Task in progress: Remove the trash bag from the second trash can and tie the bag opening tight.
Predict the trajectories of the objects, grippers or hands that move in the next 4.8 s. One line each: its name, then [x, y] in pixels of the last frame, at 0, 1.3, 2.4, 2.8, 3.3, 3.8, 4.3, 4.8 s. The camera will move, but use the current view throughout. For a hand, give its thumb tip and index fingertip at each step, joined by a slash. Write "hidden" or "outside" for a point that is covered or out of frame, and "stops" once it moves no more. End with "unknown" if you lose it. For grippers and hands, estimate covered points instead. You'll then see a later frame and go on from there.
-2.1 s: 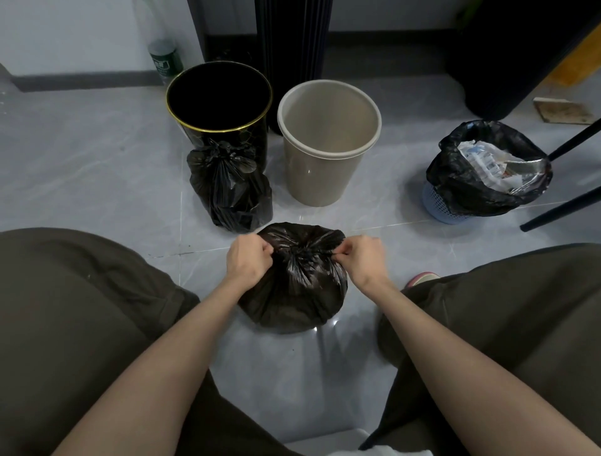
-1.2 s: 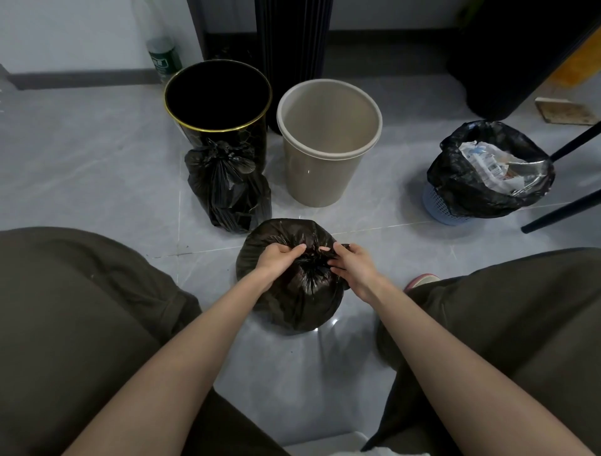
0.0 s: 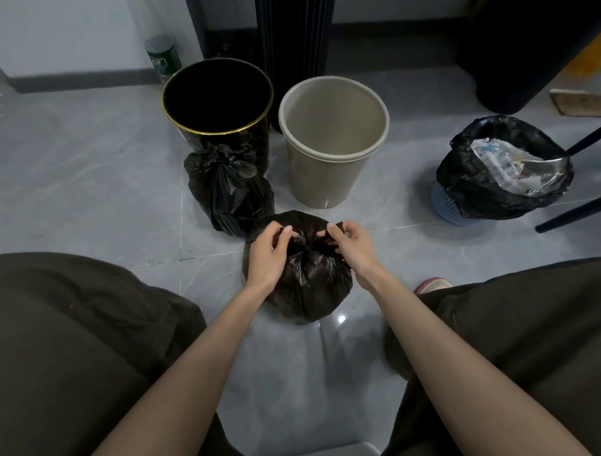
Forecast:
round brownish-black trash bag: [300, 268] [287, 294] [299, 298] [298, 297] [298, 297] [294, 293] stops
left hand: [288, 225]/[288, 239] [293, 248]/[299, 246] [295, 278]/[287, 277] [291, 259]/[290, 273] [291, 258]/[293, 256] [296, 278]/[297, 276] [309, 281]/[302, 262] [303, 279]/[306, 274]
right hand: [329, 223]/[333, 234] [289, 267]/[295, 266] [302, 261]/[300, 272] [300, 276]/[295, 278] [301, 261]/[307, 278] [306, 269]/[313, 269] [305, 276]/[308, 274] [307, 272]/[313, 270]

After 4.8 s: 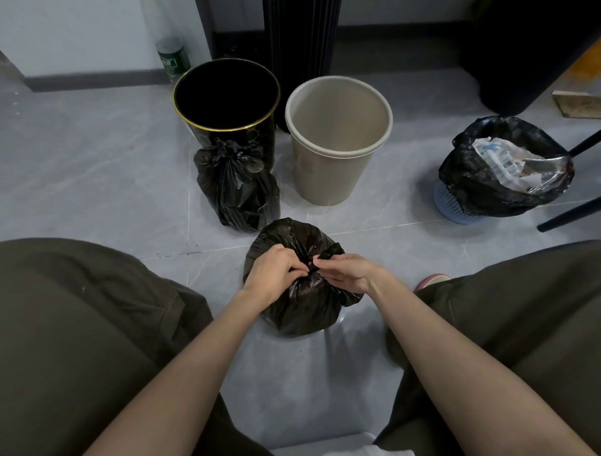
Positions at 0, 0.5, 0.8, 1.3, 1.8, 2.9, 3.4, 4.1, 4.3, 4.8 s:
round brownish-black trash bag: [300, 280] [301, 281] [300, 284] [309, 297] [311, 302] [302, 302] [301, 299] [302, 300] [303, 299] [302, 295]
left hand: [307, 269]/[311, 266] [284, 253]/[314, 234] [299, 259]/[303, 255] [313, 286]/[304, 282] [316, 298]/[310, 297] [299, 266]/[302, 266] [274, 266]/[281, 261] [278, 267]/[282, 268] [278, 263]/[283, 262] [301, 312]/[268, 265]
right hand: [312, 264]/[317, 261] [323, 270]/[323, 259] [327, 266]/[321, 256] [317, 262]/[311, 254] [320, 272]/[310, 262] [313, 274]/[307, 267] [313, 264]/[306, 262] [313, 266]/[308, 265] [314, 265]/[311, 263] [311, 298]/[332, 258]

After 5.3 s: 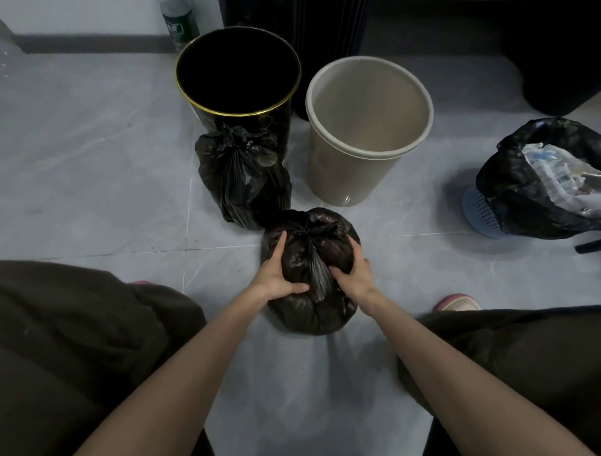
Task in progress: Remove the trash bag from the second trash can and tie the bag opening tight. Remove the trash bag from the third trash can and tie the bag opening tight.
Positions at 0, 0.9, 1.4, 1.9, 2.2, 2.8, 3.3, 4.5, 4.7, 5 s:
round brownish-black trash bag: [311, 271] [330, 215] stops
black trash bag with paper and wrappers: [547, 179] [547, 179] [560, 181] [545, 190] [516, 208] [403, 266] [389, 276] [392, 281] [389, 280] [396, 283]
blue plastic mesh trash can: [484, 213] [484, 213] [489, 218] [468, 250] [452, 276] [404, 351] [445, 340] stops
left hand: [310, 289]/[281, 232] [323, 196]/[306, 153] [425, 165]/[425, 134] [454, 184]/[464, 158] [425, 203]/[430, 173] [324, 259]/[321, 237] [339, 269]/[310, 253] [365, 265]/[323, 269] [353, 285]/[331, 286] [346, 274]/[343, 285]
right hand: [331, 265]/[347, 234] [369, 214]/[377, 188] [531, 192]/[542, 169] [519, 228]/[525, 206] [494, 235]/[491, 218] [349, 291]/[359, 284] [446, 261]/[443, 245] [491, 309]/[493, 303] [478, 308]/[452, 318] [500, 317]/[485, 330]

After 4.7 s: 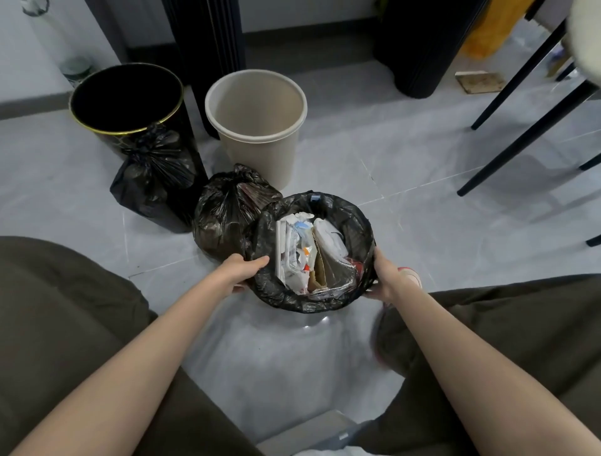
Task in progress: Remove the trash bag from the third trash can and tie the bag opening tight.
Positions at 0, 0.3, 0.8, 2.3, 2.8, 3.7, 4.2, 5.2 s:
black trash bag with paper and wrappers: [312, 251] [316, 252] [314, 259] [304, 232] [306, 257] [298, 248] [303, 248] [311, 252]
left hand: [267, 255]/[255, 263] [257, 246]/[258, 257] [255, 260]/[262, 271] [219, 195]/[229, 208] [286, 279]/[271, 205] [240, 227]/[252, 230] [257, 240]/[244, 243] [295, 234]/[303, 227]
right hand: [368, 247]/[355, 262] [381, 248]/[376, 262] [377, 248]/[373, 254] [385, 189]/[379, 207] [322, 269]/[332, 209] [363, 226]/[354, 221] [346, 225]/[333, 242] [283, 262]/[301, 250]

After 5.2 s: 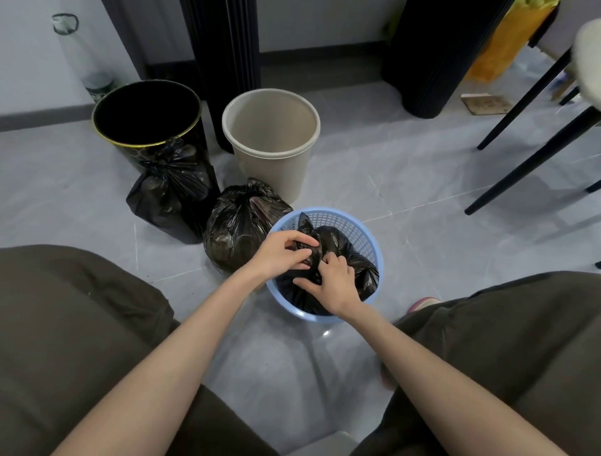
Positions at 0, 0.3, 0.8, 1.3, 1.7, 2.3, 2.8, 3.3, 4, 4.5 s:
black trash bag with paper and wrappers: [327, 268] [321, 269] [348, 257] [415, 210] [454, 207] [400, 221] [337, 272] [279, 327] [294, 322] [294, 317]
blue plastic mesh trash can: [324, 266] [324, 266] [354, 256] [337, 233] [355, 189] [359, 154] stops
left hand: [309, 250]/[318, 243] [265, 238]/[260, 238] [303, 268]/[308, 270] [317, 248]/[319, 246] [340, 208]/[339, 215] [349, 178]/[349, 177] [354, 205]/[350, 174] [271, 250]/[262, 262] [251, 281]/[266, 264] [263, 261]/[275, 270]
right hand: [296, 277]/[313, 265] [316, 264]/[323, 274] [359, 221]/[357, 234] [463, 154]/[454, 178] [534, 146]/[506, 172] [442, 175]/[428, 193] [331, 230]/[328, 226] [252, 298]/[277, 300] [282, 302]/[286, 303] [278, 297]/[283, 301]

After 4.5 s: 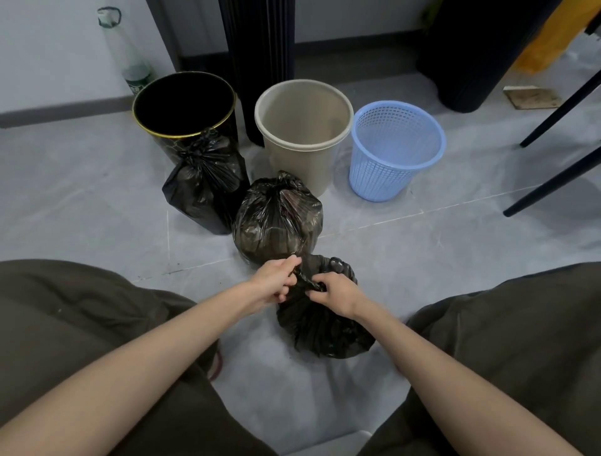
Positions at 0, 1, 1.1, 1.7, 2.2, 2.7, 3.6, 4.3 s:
black trash bag with paper and wrappers: [324, 313] [324, 306] [328, 305] [318, 305] [317, 305] [315, 307] [316, 308] [316, 303]
left hand: [295, 255]/[307, 264] [350, 278]/[335, 246] [353, 299]/[343, 253] [334, 282]/[320, 283] [334, 273]/[325, 271] [329, 278]/[324, 282] [338, 277]/[321, 302] [341, 276]/[329, 273]
right hand: [308, 292]/[313, 297] [368, 257]/[359, 249] [366, 257]/[357, 249] [395, 258]/[375, 249] [355, 256]/[339, 261] [350, 268]/[363, 296] [361, 247]/[348, 246] [342, 265]/[336, 273]

